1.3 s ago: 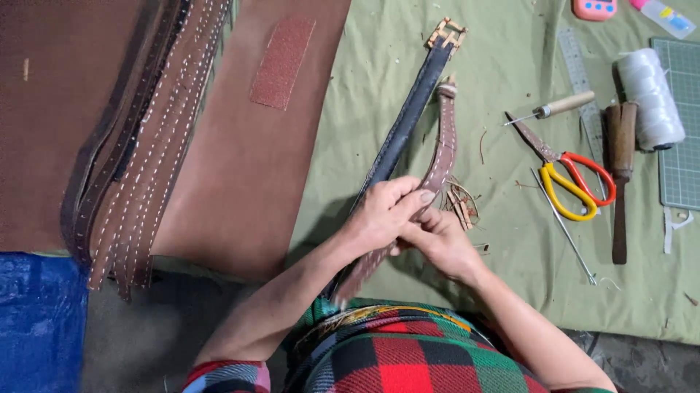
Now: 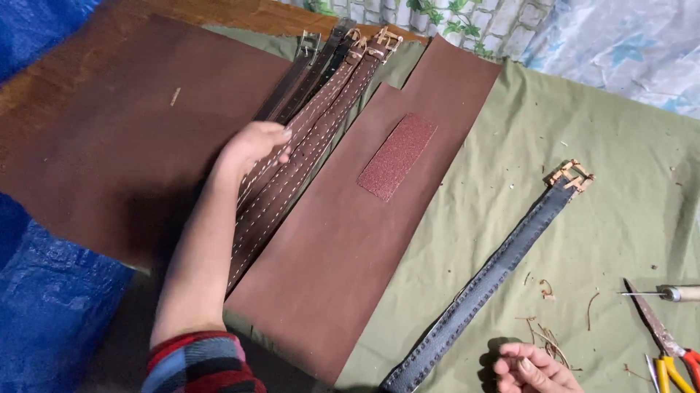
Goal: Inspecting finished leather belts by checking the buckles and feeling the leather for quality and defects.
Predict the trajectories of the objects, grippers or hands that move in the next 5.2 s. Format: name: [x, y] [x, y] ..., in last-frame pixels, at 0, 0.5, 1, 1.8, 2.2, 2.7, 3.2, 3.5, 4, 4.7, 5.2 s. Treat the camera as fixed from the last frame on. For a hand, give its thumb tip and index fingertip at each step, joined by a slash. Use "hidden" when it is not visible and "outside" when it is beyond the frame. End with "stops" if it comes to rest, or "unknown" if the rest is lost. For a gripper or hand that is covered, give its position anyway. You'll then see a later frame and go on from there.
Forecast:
wide brown stitched leather belt: [295, 175] [295, 175] [295, 175] [295, 175] [295, 175] [295, 175] [295, 175] [295, 175] [293, 185] [291, 184] [278, 179]
left hand: [290, 134]/[287, 150] [282, 145]/[272, 149] [285, 159]/[274, 145] [301, 160]/[297, 155] [295, 157]/[297, 153] [312, 168]/[306, 157] [309, 167]/[306, 152] [306, 162]/[307, 150] [308, 165]/[309, 157] [303, 164]/[308, 155] [288, 155]/[297, 146]

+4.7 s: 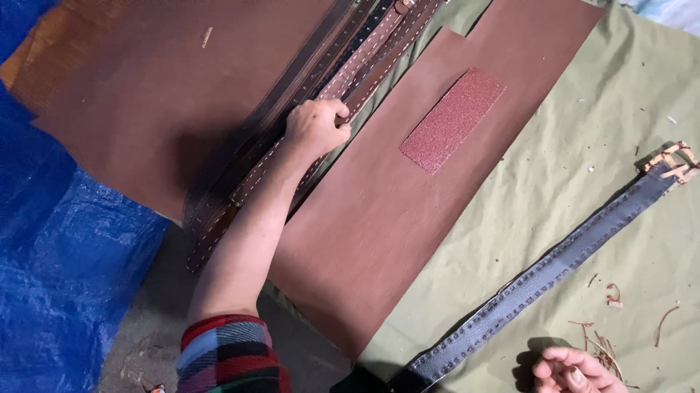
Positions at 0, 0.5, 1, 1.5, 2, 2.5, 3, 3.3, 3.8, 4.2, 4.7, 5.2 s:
wide brown stitched leather belt: [326, 148] [314, 141] [328, 129] [330, 139] [334, 176] hidden [659, 387] outside outside outside hidden hidden
left hand: [341, 125]/[347, 114] [325, 113]/[336, 103] [347, 111]/[336, 114] [338, 99]/[331, 99] [336, 94]/[335, 107] [420, 162]/[415, 165] [483, 250]/[475, 242] [482, 285]/[483, 256] [506, 302]/[502, 284] [533, 352]/[534, 329] [524, 377]/[554, 340] [533, 373]/[530, 358]
right hand: [573, 377]/[549, 355] [573, 377]/[549, 354] [568, 377]/[547, 354] [561, 374]/[541, 349] [559, 368]/[539, 343] [565, 207]/[534, 212] [510, 189]/[510, 178] [625, 194]/[613, 173] [699, 221]/[680, 198] outside outside outside

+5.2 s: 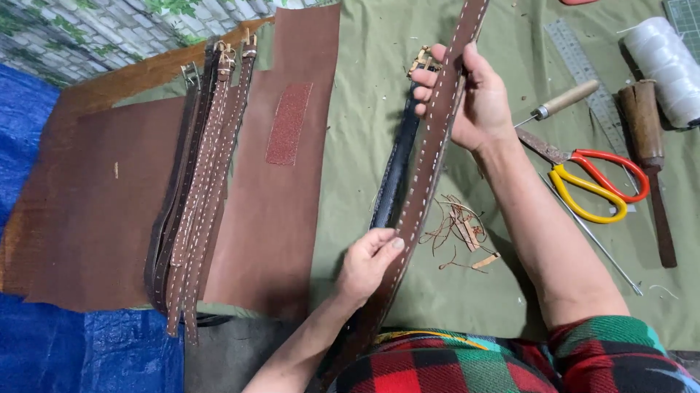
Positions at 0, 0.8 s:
right hand: [464, 48]/[434, 54] [446, 75]/[438, 71]

